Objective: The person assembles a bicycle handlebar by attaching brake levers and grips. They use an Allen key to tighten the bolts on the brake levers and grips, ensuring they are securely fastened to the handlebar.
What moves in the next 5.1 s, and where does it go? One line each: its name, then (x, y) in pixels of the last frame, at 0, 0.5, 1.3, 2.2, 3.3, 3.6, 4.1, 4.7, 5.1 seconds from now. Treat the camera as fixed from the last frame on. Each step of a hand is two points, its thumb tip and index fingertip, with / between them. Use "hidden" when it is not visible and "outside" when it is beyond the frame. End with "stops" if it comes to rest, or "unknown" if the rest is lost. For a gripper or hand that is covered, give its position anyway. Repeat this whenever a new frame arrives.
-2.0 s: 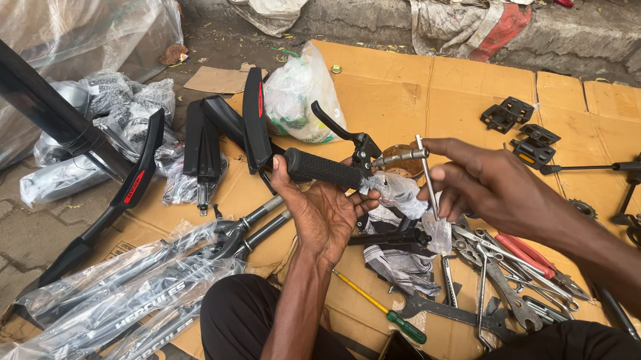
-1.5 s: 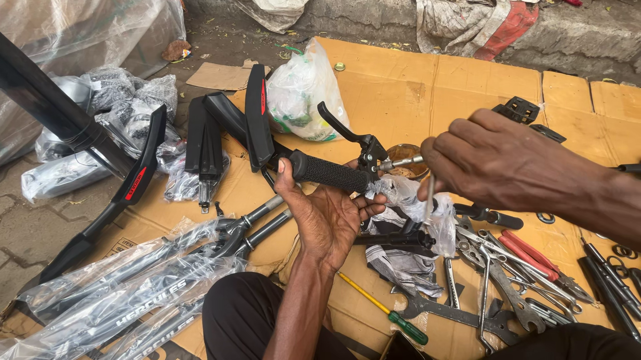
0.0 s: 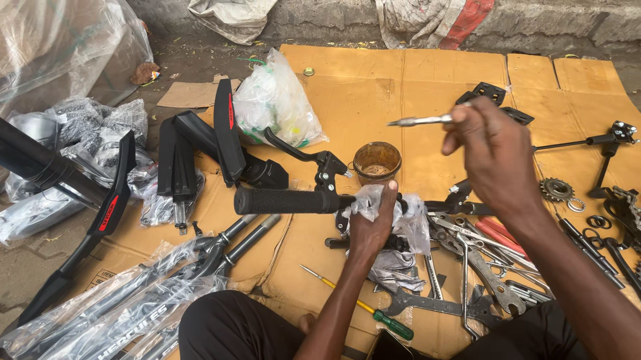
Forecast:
black bicycle handlebar with grips and brake levers: (393, 206) (369, 187) (345, 208) (340, 209) (339, 209) (336, 211) stops
silver T-handle Allen key: (441, 120) (543, 222) (473, 96) (516, 123) (448, 134) (373, 152) (364, 143) (425, 120) (354, 96)
left hand: (391, 188)/(378, 198) (335, 163)/(363, 176) (397, 145)/(394, 153) (415, 117)/(418, 148) (411, 118)/(418, 146) (412, 127)/(417, 150) (410, 132)/(413, 156) (405, 120)/(409, 153) (411, 131)/(412, 157)
right hand: (457, 113)/(450, 129) (590, 191)/(550, 199) (485, 95)/(492, 96) (521, 138)/(516, 126) (411, 119)/(407, 112) (401, 141)/(426, 124) (406, 144)/(396, 124) (455, 155)/(442, 125) (389, 133)/(374, 120)

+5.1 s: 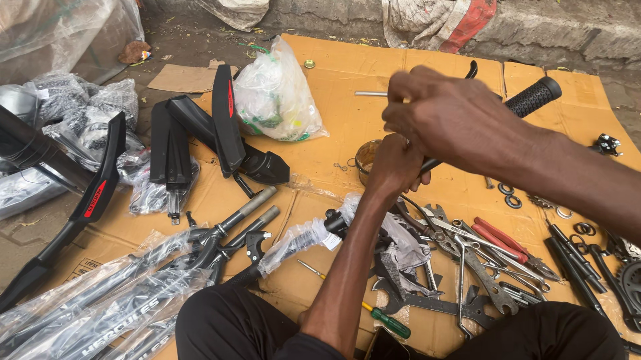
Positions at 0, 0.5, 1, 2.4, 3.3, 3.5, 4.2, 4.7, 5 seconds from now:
black bicycle handlebar with grips and brake levers: (343, 213) (339, 212) (345, 218) (346, 213) (348, 217) (353, 213) (381, 194) stops
silver T-handle Allen key: (379, 94) (443, 111) (444, 145) (446, 147) (409, 82) (412, 84) (442, 250) (411, 280) (411, 280)
left hand: (427, 134)/(425, 160) (425, 121)/(424, 157) (432, 128)/(429, 160) (426, 124)/(424, 156) (426, 171)/(419, 161) (424, 199)/(391, 178) (389, 200)/(396, 191) (392, 205)/(394, 197) (391, 203)/(394, 191)
right hand: (412, 134)/(397, 120) (464, 113)/(473, 94) (472, 187)/(433, 146) (473, 184)/(437, 154) (403, 103)/(435, 123) (430, 111)/(447, 116) (443, 261)/(443, 247) (458, 299)/(465, 298) (469, 294)/(460, 301)

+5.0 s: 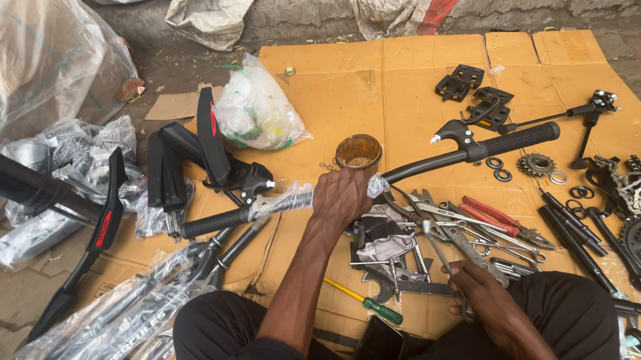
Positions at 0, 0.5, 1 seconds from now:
long silver ring spanner: (447, 266) (499, 169) (521, 128)
left hand: (358, 194)/(361, 182) (363, 195)/(361, 193) (365, 197)/(363, 196)
right hand: (452, 272)/(446, 280) (530, 189)/(529, 189) (517, 168)/(518, 167)

